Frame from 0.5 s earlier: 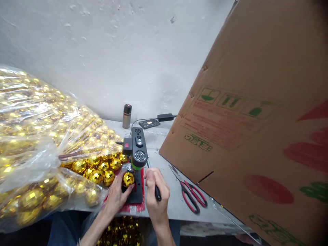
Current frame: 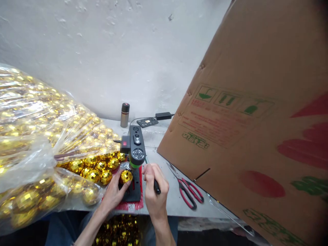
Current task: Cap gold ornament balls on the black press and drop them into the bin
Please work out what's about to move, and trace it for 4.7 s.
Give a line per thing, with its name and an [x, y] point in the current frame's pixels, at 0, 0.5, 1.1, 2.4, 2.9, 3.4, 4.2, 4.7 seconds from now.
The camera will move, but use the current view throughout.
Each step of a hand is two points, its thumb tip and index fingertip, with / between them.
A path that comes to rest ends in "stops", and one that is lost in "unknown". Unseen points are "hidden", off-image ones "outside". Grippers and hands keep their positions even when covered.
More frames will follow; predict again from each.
black press lever handle: [156, 184] [155, 186] [151, 198] [151, 201] [147, 200] [154, 195] [157, 185] [156, 188]
gold faceted ornament ball: [126, 177] [128, 179] [131, 181] [131, 181] [131, 180] [128, 196] hidden hidden
gold faceted ornament ball: [106, 177] [106, 177] [106, 177] [106, 177] [106, 177] [106, 177] [117, 176] [128, 178]
left hand: [127, 180]/[125, 169] [128, 182]/[126, 171] [134, 187]/[130, 175] [133, 188]/[130, 177] [132, 187]/[129, 176] [123, 199]/[121, 181] [116, 172]/[116, 168] [130, 184]/[127, 172]
right hand: [148, 168]/[144, 181] [148, 169]/[144, 183] [147, 182]/[141, 192] [147, 186]/[139, 191] [144, 189]/[137, 194] [148, 176]/[141, 186] [150, 167]/[143, 181] [150, 169]/[143, 182]

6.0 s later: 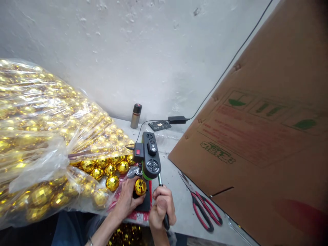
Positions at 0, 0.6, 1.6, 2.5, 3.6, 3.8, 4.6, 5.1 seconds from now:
black press lever handle: [166, 219] [165, 215] [168, 210] [168, 211] [168, 196] [168, 196] [169, 219] [167, 221]
gold faceted ornament ball: [140, 187] [140, 187] [136, 211] [136, 211] hidden hidden hidden hidden
gold faceted ornament ball: [112, 183] [112, 183] hidden [120, 179] [134, 186] [135, 185] [140, 188] [140, 188]
left hand: [141, 194]/[140, 179] [141, 193]/[140, 178] [112, 187]/[122, 176] [119, 172]/[123, 175] [135, 189]/[131, 178] [137, 190]/[133, 177] [139, 196]/[140, 181] [140, 195]/[141, 182]
right hand: [161, 198]/[152, 203] [161, 199]/[152, 204] [162, 190]/[154, 201] [161, 191]/[153, 197] [138, 232]/[139, 221] [158, 219]/[156, 211] [165, 199]/[156, 208] [163, 202]/[153, 208]

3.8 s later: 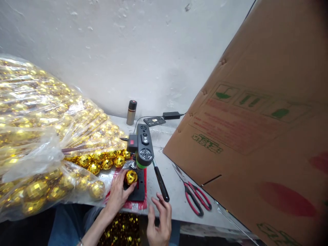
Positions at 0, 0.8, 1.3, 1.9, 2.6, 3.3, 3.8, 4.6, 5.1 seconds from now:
black press lever handle: [162, 185] [160, 203] [159, 206] [159, 205] [152, 202] [163, 195] [160, 197] [166, 185] [166, 189]
gold faceted ornament ball: [131, 178] [136, 180] [136, 181] [136, 180] [136, 179] [132, 199] hidden hidden hidden
gold faceted ornament ball: [119, 161] [119, 161] [119, 161] [119, 161] [119, 161] [119, 161] [120, 161] [129, 177] [133, 180]
left hand: [132, 182]/[129, 171] [135, 188]/[136, 174] [136, 187]/[137, 175] [137, 188]/[137, 174] [136, 187]/[137, 173] [132, 196]/[129, 176] [125, 161]/[123, 158] [132, 180]/[128, 168] [133, 186]/[135, 171]
right hand: [152, 206]/[150, 199] [156, 185]/[148, 194] [155, 189]/[147, 195] [156, 189]/[147, 196] [152, 190]/[144, 196] [157, 177]/[149, 188] [156, 181]/[148, 191] [159, 167]/[153, 183] [159, 171]/[152, 184]

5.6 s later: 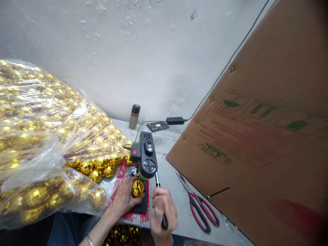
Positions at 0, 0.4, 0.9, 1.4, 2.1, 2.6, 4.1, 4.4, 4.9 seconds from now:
black press lever handle: [163, 218] [163, 220] [162, 220] [161, 219] [172, 207] [164, 215] [171, 209] [162, 219] [161, 219]
gold faceted ornament ball: [137, 188] [137, 188] [137, 188] [137, 188] [135, 197] [116, 244] hidden hidden hidden
gold faceted ornament ball: [109, 170] [109, 170] [109, 170] [109, 170] [109, 170] [109, 184] [138, 188] stops
left hand: [140, 193]/[138, 182] [139, 194]/[138, 182] [139, 194]/[139, 181] [139, 194]/[139, 181] [137, 205]/[138, 185] [108, 188]/[118, 176] [137, 192]/[137, 180] stops
right hand: [160, 198]/[152, 210] [159, 201]/[149, 207] [158, 201]/[150, 209] [159, 202]/[149, 209] [164, 185]/[154, 196] [161, 194]/[152, 204] [164, 186]/[156, 202] [159, 200]/[150, 208] [158, 201]/[149, 209]

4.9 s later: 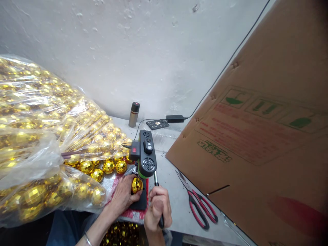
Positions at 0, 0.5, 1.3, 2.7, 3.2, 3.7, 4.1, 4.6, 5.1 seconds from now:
black press lever handle: [160, 217] [160, 217] [161, 217] [165, 210] [171, 204] [171, 206] [172, 205] stops
gold faceted ornament ball: [120, 167] [120, 167] [120, 167] [120, 166] [126, 182] [133, 188] [135, 182] [131, 181] [133, 183]
left hand: [138, 190]/[137, 180] [138, 190]/[138, 179] [137, 191]/[138, 178] [124, 168]/[123, 160] [128, 186]/[128, 171] [134, 194]/[135, 181] [136, 189]/[135, 177] [134, 186]/[132, 178] [135, 187]/[134, 175]
right hand: [158, 199]/[148, 207] [156, 199]/[147, 205] [158, 199]/[148, 206] [160, 189]/[152, 201] [163, 182]/[155, 196] [164, 183]/[155, 198] [164, 181]/[156, 196] stops

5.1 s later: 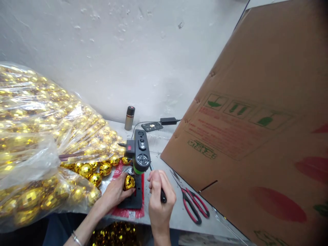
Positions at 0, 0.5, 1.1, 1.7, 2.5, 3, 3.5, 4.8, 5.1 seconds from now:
black press lever handle: [162, 193] [161, 198] [155, 210] [154, 211] [150, 210] [160, 205] [156, 206] [160, 198] [160, 201]
gold faceted ornament ball: [129, 182] [134, 186] [133, 186] [134, 186] [134, 186] [134, 188] hidden hidden hidden
gold faceted ornament ball: [105, 169] [105, 169] [105, 169] [105, 169] [105, 169] [105, 169] hidden [130, 186] [131, 185]
left hand: [131, 188]/[130, 176] [134, 191]/[133, 177] [134, 192]/[134, 180] [135, 193]/[135, 180] [135, 193]/[135, 179] [134, 196]/[134, 181] [113, 165]/[107, 165] [131, 191]/[130, 177] [132, 192]/[132, 178]
right hand: [156, 174]/[149, 188] [155, 179]/[147, 191] [152, 193]/[143, 201] [151, 195]/[143, 203] [149, 196]/[141, 205] [154, 187]/[147, 197] [150, 188]/[144, 198] [155, 178]/[147, 191] [154, 180]/[147, 190]

